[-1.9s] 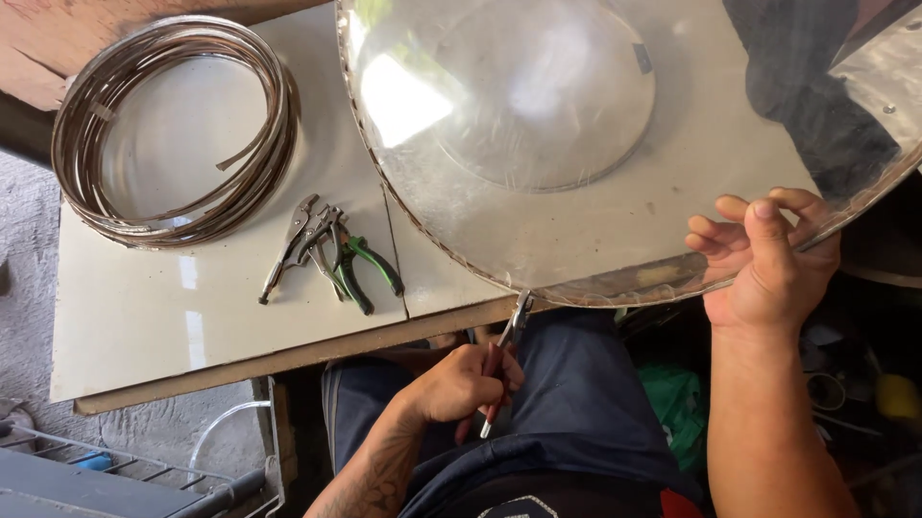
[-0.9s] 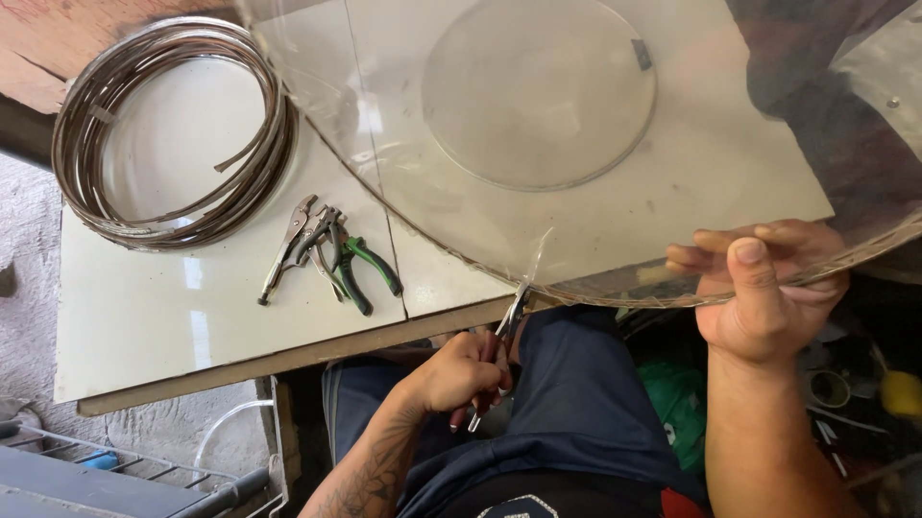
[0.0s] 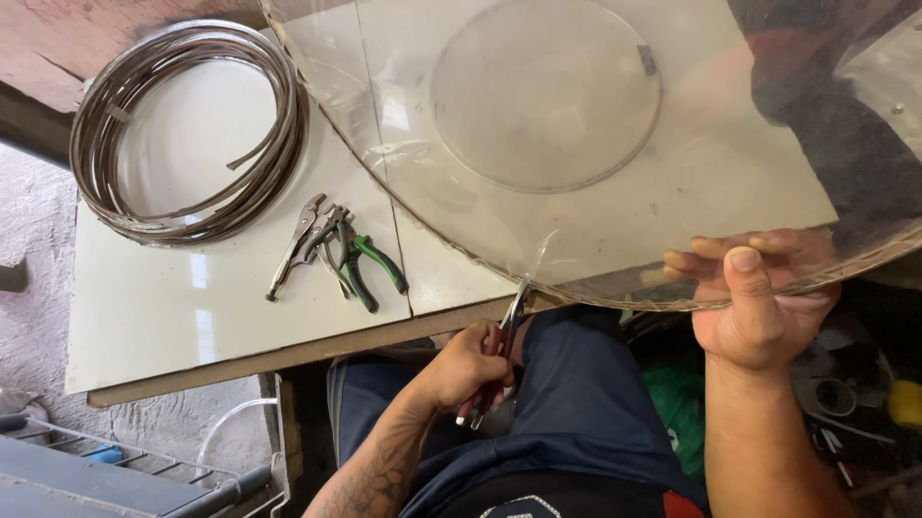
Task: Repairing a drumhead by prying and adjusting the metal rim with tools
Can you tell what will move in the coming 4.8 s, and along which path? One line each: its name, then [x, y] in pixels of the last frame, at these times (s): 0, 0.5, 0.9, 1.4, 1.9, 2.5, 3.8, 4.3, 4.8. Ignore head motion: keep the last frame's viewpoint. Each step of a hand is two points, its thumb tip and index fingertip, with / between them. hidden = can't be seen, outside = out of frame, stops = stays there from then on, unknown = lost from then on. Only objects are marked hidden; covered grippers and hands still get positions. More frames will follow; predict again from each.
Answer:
large clear drumhead with metal rim: [627, 29] [625, 27] [635, 43] [609, 106] [592, 137] [597, 138] [674, 118] [668, 103] [651, 22]
red-handled pliers: [500, 345] [500, 346] [497, 351] [509, 378] [480, 376] [432, 350] [498, 366] [494, 356] [464, 314]
left hand: [506, 373]/[500, 357] [503, 369]/[514, 359] [498, 373]/[506, 365] [524, 391]/[516, 421] [489, 401]/[487, 398] [428, 379]/[421, 365] [487, 407]/[506, 396] [485, 394]/[501, 383] [463, 352]/[480, 341]
right hand: [736, 253]/[758, 240] [734, 263]/[748, 247] [729, 251]/[744, 237] [729, 193]/[744, 188] [706, 208]/[712, 207] [712, 200]/[723, 210] unknown

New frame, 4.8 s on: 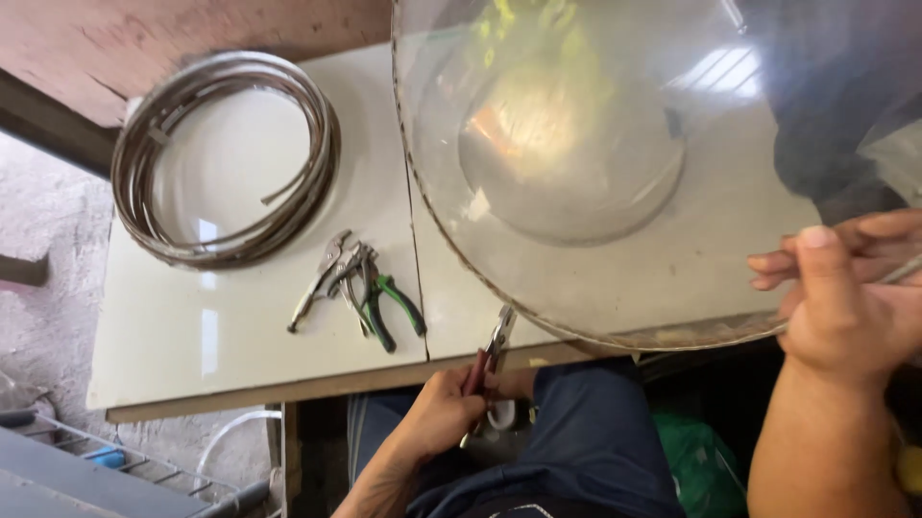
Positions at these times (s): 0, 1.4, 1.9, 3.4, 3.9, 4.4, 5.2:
large clear drumhead with metal rim: [684, 115] [649, 39] [614, 83] [660, 88] [677, 94] [666, 87] [662, 82]
red-handled pliers: [483, 367] [451, 283] [511, 389] [501, 362] [504, 357] [504, 355] [495, 352]
left hand: [479, 406]/[496, 395] [464, 333]/[477, 303] [498, 445]/[538, 400] [492, 407]/[522, 385] [491, 401]/[517, 381] [489, 399]/[518, 379] [479, 391]/[499, 374]
right hand: [819, 231]/[857, 223] [772, 181]/[815, 194] [703, 240]/[747, 255] [666, 279]/[700, 289] [675, 279]/[705, 289] [666, 284]/[699, 296] [663, 278]/[697, 287]

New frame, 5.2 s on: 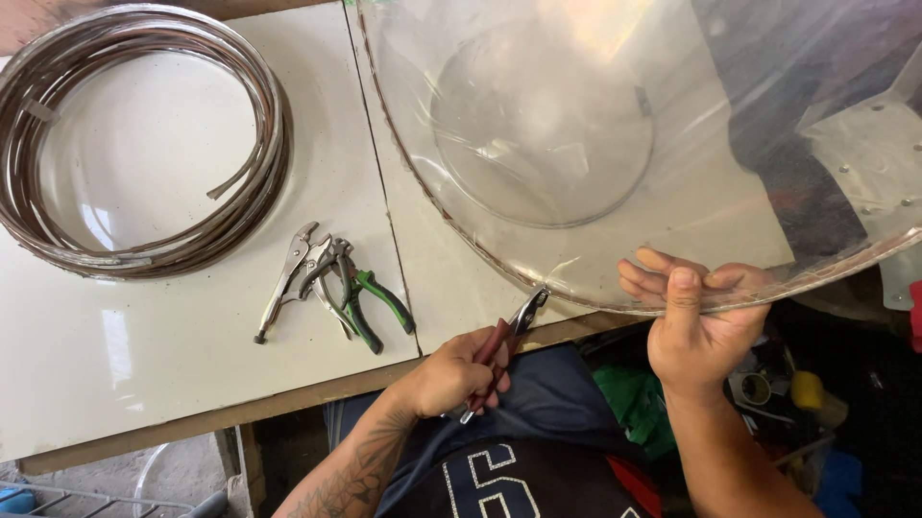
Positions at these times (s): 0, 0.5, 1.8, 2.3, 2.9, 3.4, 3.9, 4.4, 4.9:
large clear drumhead with metal rim: [677, 65] [674, 65] [690, 72] [692, 65] [710, 76] [735, 115] [592, 150] [562, 161] [567, 154]
red-handled pliers: [501, 345] [502, 345] [462, 365] [316, 317] [313, 291] [305, 301] stops
left hand: [483, 384]/[501, 365] [486, 382]/[495, 367] [446, 411]/[481, 375] [348, 331]/[343, 317] [322, 333]/[297, 314] [373, 298]/[391, 305] [433, 275]/[432, 282] [432, 266]/[429, 272] [428, 269]/[426, 273]
right hand: [683, 266]/[716, 273] [681, 267]/[711, 273] [766, 270]/[786, 232] [762, 279]/[781, 242] [756, 303]/[775, 258] [727, 307]/[728, 312] [699, 282]/[700, 286] [673, 271]/[662, 284] [677, 268]/[667, 278]

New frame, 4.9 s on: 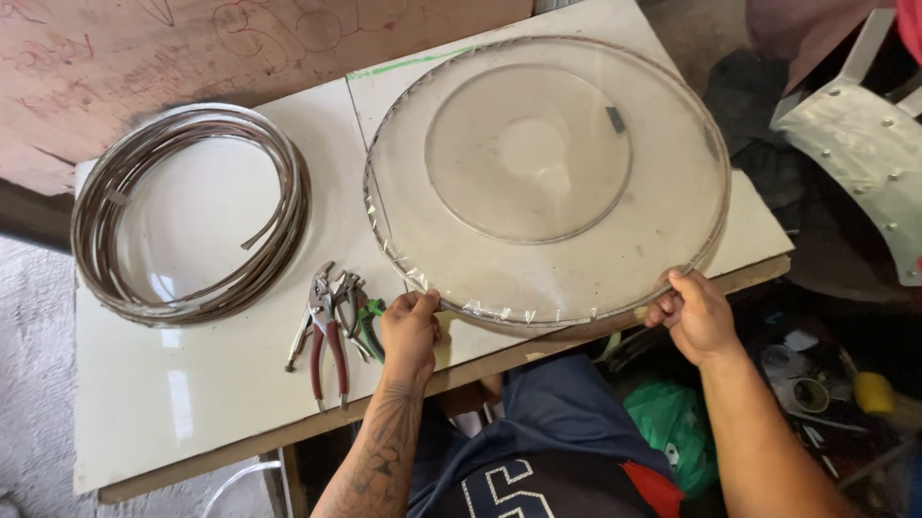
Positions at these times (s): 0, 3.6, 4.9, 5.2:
large clear drumhead with metal rim: [547, 178] outside hidden hidden
left hand: [433, 295]/[432, 299] [480, 283]/[475, 256] [368, 362]/[327, 335] [362, 363]/[343, 331]
right hand: [673, 272]/[665, 283] outside [500, 261]/[498, 236] [497, 282]/[498, 257]

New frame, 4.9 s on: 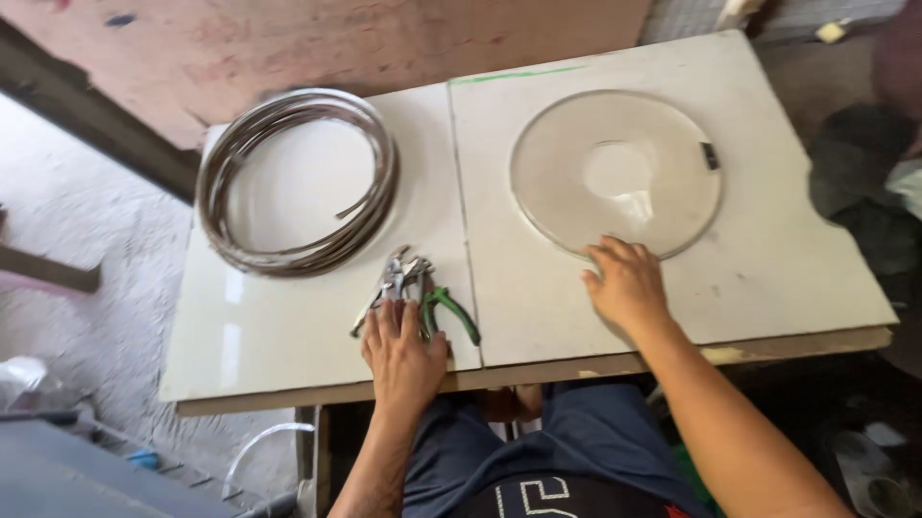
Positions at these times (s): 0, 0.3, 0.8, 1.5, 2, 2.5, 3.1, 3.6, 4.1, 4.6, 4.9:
small torn drumhead with black patch: [615, 174] [615, 174] [615, 174] [591, 229] [586, 231] [595, 233] [643, 234] [623, 237] [624, 236] [629, 237] [633, 235]
red-handled pliers: [393, 299] [406, 293] [412, 280] [393, 276] [403, 278] stops
black-handled cutters: [422, 281] [422, 281] [422, 281] [422, 281] [479, 259] [474, 255] [470, 273] [478, 285] stops
silver locking pliers: [373, 298] [387, 285] [401, 254] [410, 252] stops
left hand: [442, 340]/[412, 305] [436, 340]/[425, 306] [414, 314]/[415, 288] [440, 277]/[433, 276] [470, 264]/[474, 268] [463, 257]/[464, 266] [446, 278]/[451, 284] [450, 289]/[464, 293] [459, 288]/[466, 303] stops
right hand: [585, 275]/[589, 251] [580, 295]/[585, 271] [535, 340]/[540, 297] [672, 237]/[703, 218] [691, 217]/[712, 210] [719, 194]/[714, 203] [766, 268]/[763, 271] [665, 333]/[682, 317] [654, 334]/[668, 317] [678, 322]/[688, 311] [679, 317]/[695, 314]

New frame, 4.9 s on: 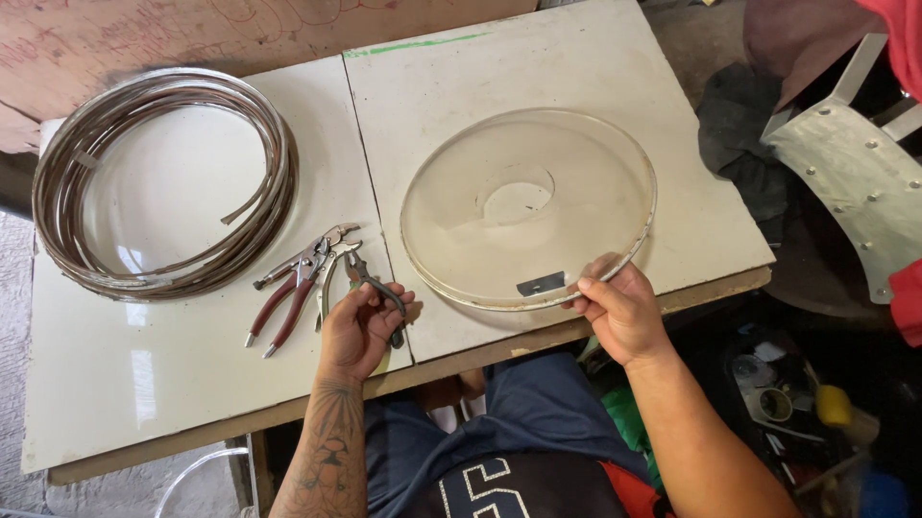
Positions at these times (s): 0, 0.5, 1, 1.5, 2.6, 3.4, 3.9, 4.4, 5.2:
small torn drumhead with black patch: [527, 207] [530, 205] [530, 204] [537, 202] [551, 216] [516, 227] [542, 234] [523, 243] [559, 226]
black-handled cutters: [369, 288] [370, 288] [369, 287] [365, 288] [361, 289] [362, 296] [354, 276] [421, 349] [377, 292]
left hand: [365, 286]/[371, 305] [365, 286]/[374, 307] [365, 287]/[374, 306] [366, 288]/[372, 307] [391, 287]/[387, 298] [379, 272]/[377, 300] [378, 270]/[365, 260] [464, 331]/[424, 349] [402, 280]/[387, 281]
right hand: [580, 282]/[594, 277] [574, 284]/[589, 284] [575, 282]/[589, 282] [592, 274]/[606, 269] [602, 280]/[608, 255] [566, 290]/[558, 269] [601, 276]/[581, 263] [500, 307]/[499, 298] [558, 279]/[535, 277]

